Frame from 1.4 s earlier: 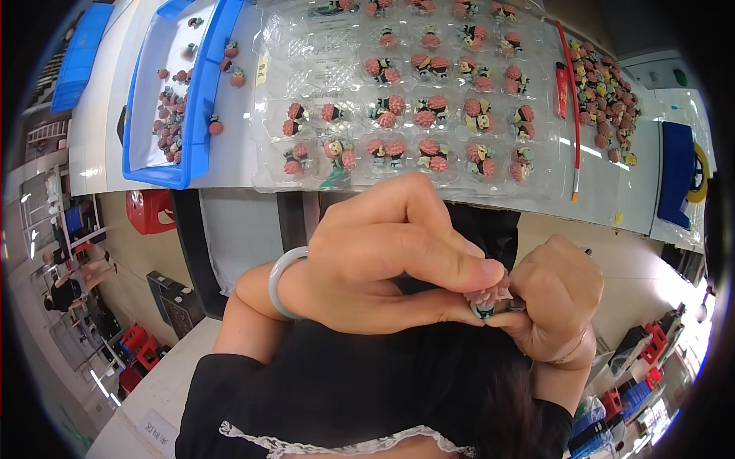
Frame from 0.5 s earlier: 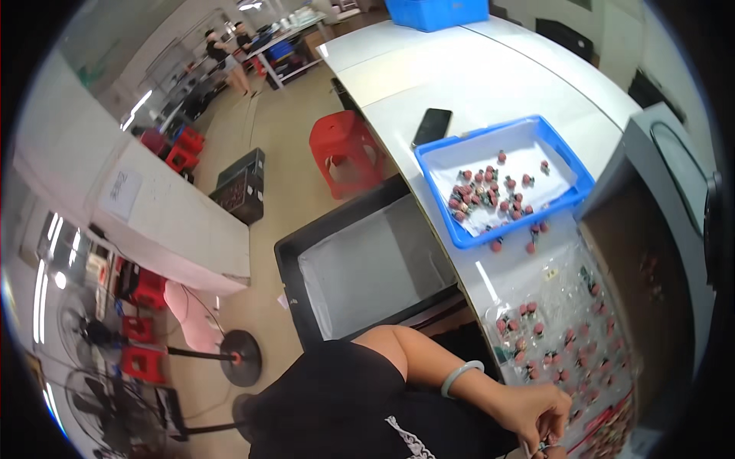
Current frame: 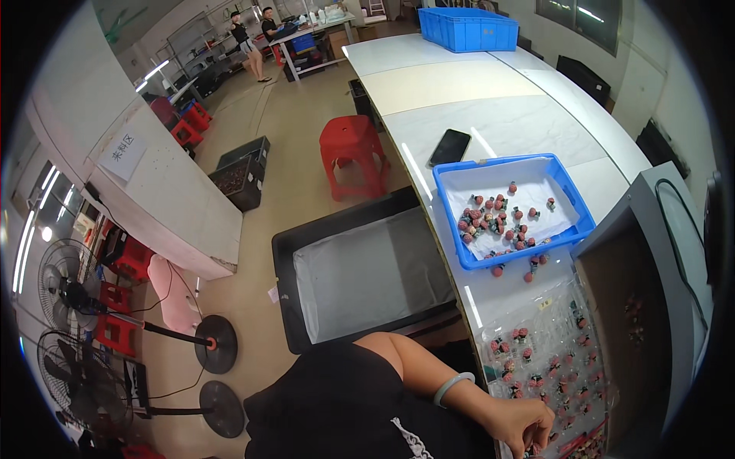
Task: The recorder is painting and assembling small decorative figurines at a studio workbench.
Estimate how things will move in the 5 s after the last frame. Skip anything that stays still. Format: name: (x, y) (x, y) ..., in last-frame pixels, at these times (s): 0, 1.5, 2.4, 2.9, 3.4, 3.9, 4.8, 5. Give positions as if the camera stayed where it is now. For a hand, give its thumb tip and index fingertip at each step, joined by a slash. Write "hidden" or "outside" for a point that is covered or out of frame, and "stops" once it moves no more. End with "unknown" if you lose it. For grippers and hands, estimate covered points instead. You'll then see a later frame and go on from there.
pink-headed figurine with teal body: (533, 449) (526, 451) (525, 454) (525, 454) (533, 445) (531, 444) (513, 444) (513, 451)
left hand: outside/(538, 452) outside/(541, 447) outside/(538, 450) outside/(537, 450) (508, 457)/(546, 440) (508, 455)/(543, 441) (504, 447)/(525, 445) (500, 455)/(544, 438)
right hand: outside (505, 458)/outside (494, 458)/outside outside (514, 454)/(530, 454) outside (500, 453)/(517, 440) outside/(509, 454)

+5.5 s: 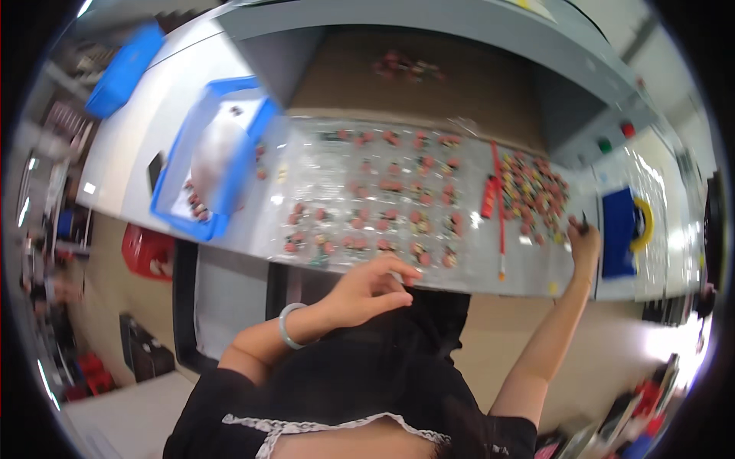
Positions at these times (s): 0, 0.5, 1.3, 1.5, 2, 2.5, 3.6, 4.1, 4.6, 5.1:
pink-headed figurine with teal body: (341, 135) hidden hidden hidden (374, 146) (359, 150) (377, 171) (376, 174) (377, 179) (376, 180)
black craft knife: (583, 226) (558, 223) (439, 162) (435, 165) (420, 179) (423, 177) (426, 190) (414, 189) stops
left hand: (407, 302)/(415, 277) (352, 130)/(351, 122) (352, 120)/(349, 111) (362, 116)/(361, 109) (392, 160)/(396, 140) (377, 174)/(381, 140) (388, 191)/(396, 161) (384, 185)/(389, 164) (384, 189)/(386, 174) (382, 189)/(387, 174)
right hand: (571, 229)/(573, 227) (548, 213)/(548, 208) (424, 159)/(433, 148) (419, 162)/(427, 156) (399, 173)/(411, 169) (410, 176)/(410, 168) (407, 187)/(407, 177) (392, 196)/(415, 191) (389, 202)/(414, 195) (393, 203)/(414, 194)

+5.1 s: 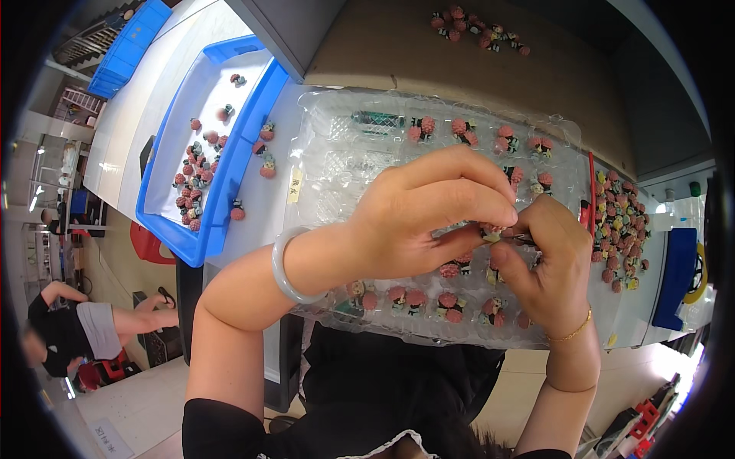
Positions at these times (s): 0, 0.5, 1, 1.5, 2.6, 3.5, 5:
pink-headed figurine with teal body: (491, 232) (495, 236) (494, 229) (493, 223) (449, 178) (476, 209) (501, 241)
black craft knife: (523, 241) (522, 245) (525, 257) (541, 285) (635, 361) (639, 324) (529, 260)
left hand: (480, 229)/(505, 216) (481, 229)/(507, 221) (475, 244)/(508, 204) (475, 235)/(505, 199) (444, 198)/(458, 158) (466, 230)/(492, 186) (485, 263)/(524, 217)
right hand: (489, 249)/(523, 240) (492, 251)/(526, 248) (494, 258)/(535, 254) (505, 253)/(518, 237) (649, 334)/(647, 336) (654, 306)/(651, 288) (495, 265)/(529, 252)

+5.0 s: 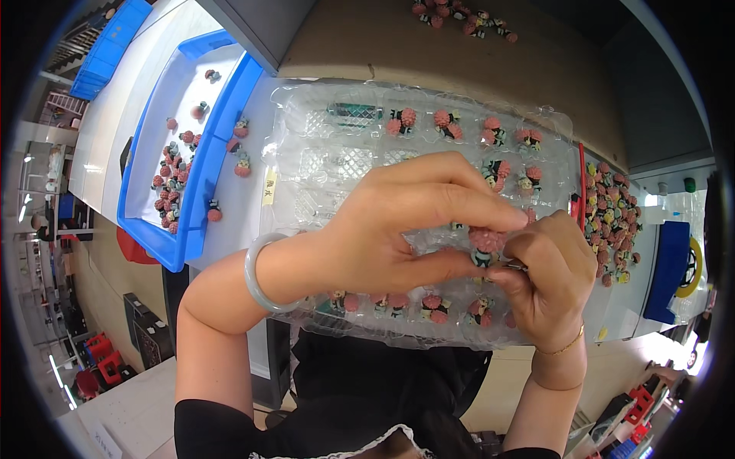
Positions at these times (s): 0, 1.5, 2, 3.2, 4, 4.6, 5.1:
pink-headed figurine with teal body: (485, 246) (487, 267) (487, 271) (487, 278) (485, 274) (484, 276) (479, 255)
black craft knife: (516, 265) (512, 276) (511, 280) (511, 290) (508, 286) (508, 288) (520, 264)
left hand: (467, 268)/(511, 220) (468, 297)/(517, 245) (465, 305)/(516, 252) (470, 304)/(516, 260) (469, 300)/(513, 254) (467, 303)/(511, 257) (462, 264)/(497, 234)
right hand: (478, 270)/(517, 256) (472, 288)/(514, 269) (469, 297)/(504, 260) (470, 307)/(506, 266) (467, 304)/(505, 261) (468, 308)/(506, 265) (477, 272)/(527, 266)

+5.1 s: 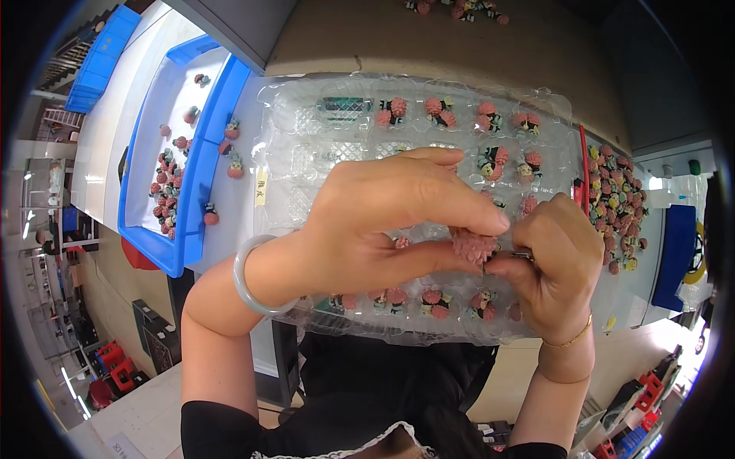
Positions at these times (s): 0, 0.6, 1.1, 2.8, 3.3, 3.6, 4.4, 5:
pink-headed figurine with teal body: (473, 247) (471, 269) (466, 266) (465, 274) (466, 277) (465, 274) (464, 274) (465, 260)
black craft knife: (519, 255) (512, 255) (503, 252) stops
left hand: (457, 256)/(491, 224) (461, 260)/(492, 247) (451, 248)/(494, 239) (458, 262)/(488, 249) (457, 261)/(488, 251) (455, 255)/(488, 249) (458, 257)/(488, 252) (456, 253)/(492, 239)

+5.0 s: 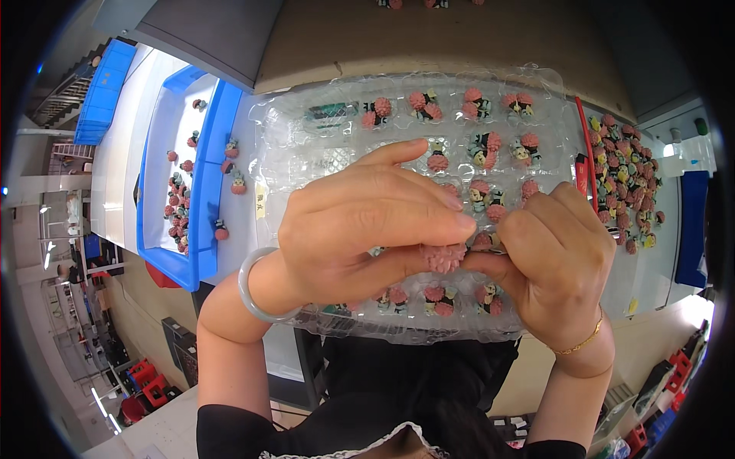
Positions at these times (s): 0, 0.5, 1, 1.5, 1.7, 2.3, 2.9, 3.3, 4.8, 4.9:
pink-headed figurine with teal body: (443, 256) (449, 264) (457, 246) (459, 246) (460, 247) (458, 250) (456, 248) (453, 247) (456, 238) (457, 239)
black craft knife: (494, 247) (495, 246) (498, 259) (495, 262) (496, 262) (492, 268) (492, 263) (495, 260) hidden hidden
left hand: (438, 248)/(465, 231) (444, 252)/(471, 238) (444, 297)/(484, 216) (447, 297)/(484, 216) (447, 296)/(484, 216) (444, 294)/(482, 225) (442, 292)/(478, 226) (442, 275)/(484, 215) (443, 283)/(480, 211) (443, 282)/(480, 210)
right hand: (466, 265)/(517, 241) (465, 260)/(519, 246) (454, 289)/(512, 252) (451, 291)/(495, 239) (450, 290)/(495, 239) (448, 294)/(489, 250) (451, 290)/(491, 241) (454, 283)/(497, 236) unknown

